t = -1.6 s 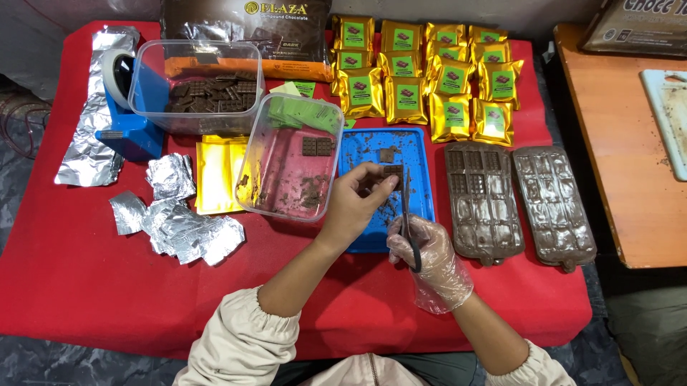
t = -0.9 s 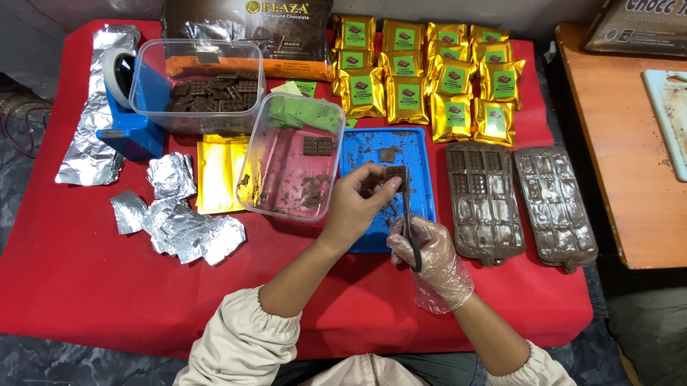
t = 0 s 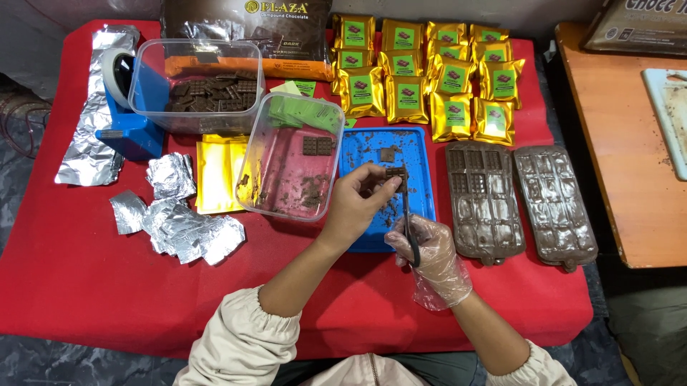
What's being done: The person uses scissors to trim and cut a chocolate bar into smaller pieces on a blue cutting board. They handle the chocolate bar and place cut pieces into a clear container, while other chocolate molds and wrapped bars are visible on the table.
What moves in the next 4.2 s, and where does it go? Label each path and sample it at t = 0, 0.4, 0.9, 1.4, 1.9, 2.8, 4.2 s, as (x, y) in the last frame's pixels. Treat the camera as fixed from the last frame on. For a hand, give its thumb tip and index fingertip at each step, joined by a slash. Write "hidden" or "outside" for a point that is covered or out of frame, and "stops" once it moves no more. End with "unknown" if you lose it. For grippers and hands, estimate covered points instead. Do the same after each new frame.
black-handled scissors: (408, 218) (407, 217) (408, 218) (419, 215) (444, 231) (432, 251) (463, 261)
small chocolate bar piece: (394, 176) (394, 174) (392, 173) (377, 183) (377, 191) stops
left hand: (396, 184)/(394, 181) (397, 182)/(396, 179) (394, 175)/(395, 176) (391, 183)/(394, 176) (396, 186)/(388, 195) (396, 191)/(393, 201) (410, 253)/(380, 238)
right hand: (384, 234)/(394, 238) (384, 235)/(395, 236) (385, 234)/(394, 235) (390, 228)/(400, 229) (395, 233)/(408, 214) (405, 272)/(424, 241) (418, 204)/(414, 194)

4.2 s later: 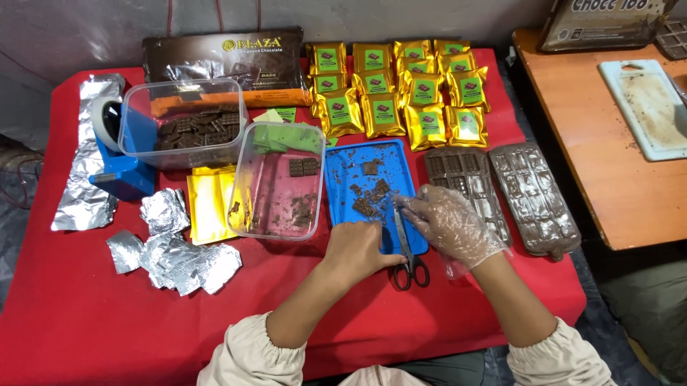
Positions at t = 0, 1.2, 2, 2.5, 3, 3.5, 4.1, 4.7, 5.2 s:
brown silicone chocolate mold, partly emptied: (465, 193) (465, 193) (459, 203) (431, 182) (384, 211) (383, 211) (382, 208) (382, 209) (374, 201)
left hand: (401, 260)/(371, 249) (371, 191)/(383, 187) (372, 193)/(378, 186) (375, 187)/(393, 180) (383, 186)/(379, 184) (388, 192)/(379, 190) (381, 189)/(377, 190) (380, 188)/(375, 189) (367, 181)/(362, 185)
right hand: (403, 212)/(398, 203) (476, 199)/(493, 184) (461, 190)/(477, 189) (442, 177)/(458, 139) (412, 182)/(407, 175) (409, 185)/(406, 182) (409, 182)/(404, 182) (407, 185)/(406, 182) (397, 201)/(395, 189)

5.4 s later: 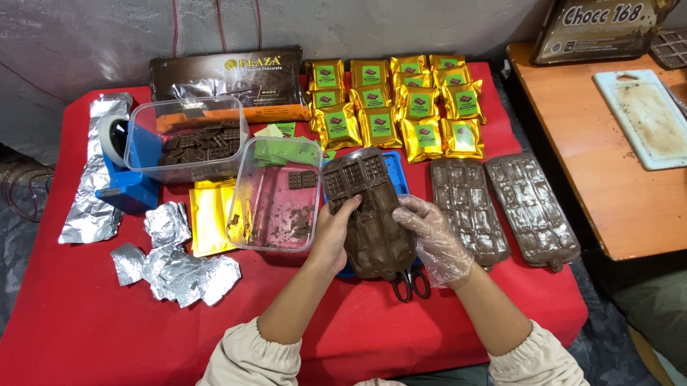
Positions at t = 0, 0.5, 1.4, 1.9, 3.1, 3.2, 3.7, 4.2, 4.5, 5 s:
left hand: (361, 192)/(357, 196) (363, 192)/(360, 197) (364, 196)/(362, 198) (363, 196)/(362, 199) (362, 201)/(360, 201) (354, 204)/(352, 204) (355, 205)/(353, 206) (362, 196)/(358, 195) (367, 199)/(364, 198) (368, 202)/(364, 196)
right hand: (392, 213)/(390, 201) (391, 212)/(390, 205) (389, 218)/(388, 206) (391, 216)/(388, 205) (396, 220)/(387, 201) (394, 220)/(388, 204) (398, 221)/(388, 201) (404, 202)/(395, 184) (378, 221)/(385, 188) (396, 201)/(388, 187)

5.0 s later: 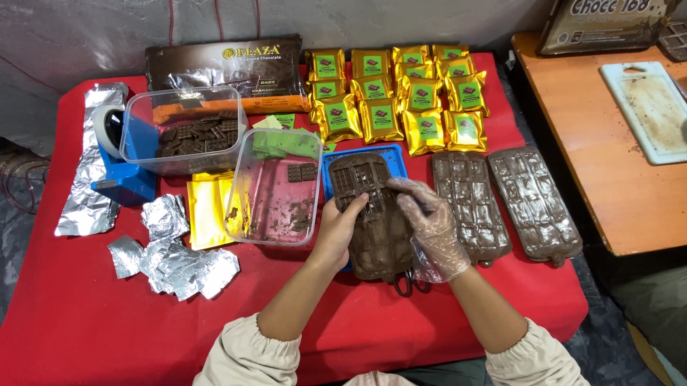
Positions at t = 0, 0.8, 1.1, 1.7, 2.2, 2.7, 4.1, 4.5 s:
black-handled scissors: (407, 283) (407, 283) (407, 283) (407, 283) (407, 283) (407, 283) (401, 226) (378, 209)
brown silicone chocolate mold, partly emptied: (371, 217) (372, 213) (372, 214) (451, 209) (469, 204) stops
small molded chocolate bar: (395, 193) (411, 187) (400, 199) (472, 186) (487, 183) (398, 205) (371, 192) (366, 191)
left hand: (369, 196)/(365, 190) (363, 191)/(363, 190) (361, 192)/(362, 191) (373, 203)/(376, 190) (362, 199)/(368, 188) (388, 213)/(389, 202) (365, 192)/(361, 189) (360, 187)/(359, 186)
right hand: (398, 195)/(389, 182) (417, 186)/(416, 182) (400, 198)/(402, 202) (475, 185)/(471, 179) (479, 187)/(490, 185) (396, 201)/(395, 200) (412, 229)/(408, 206) (377, 223)/(386, 198)

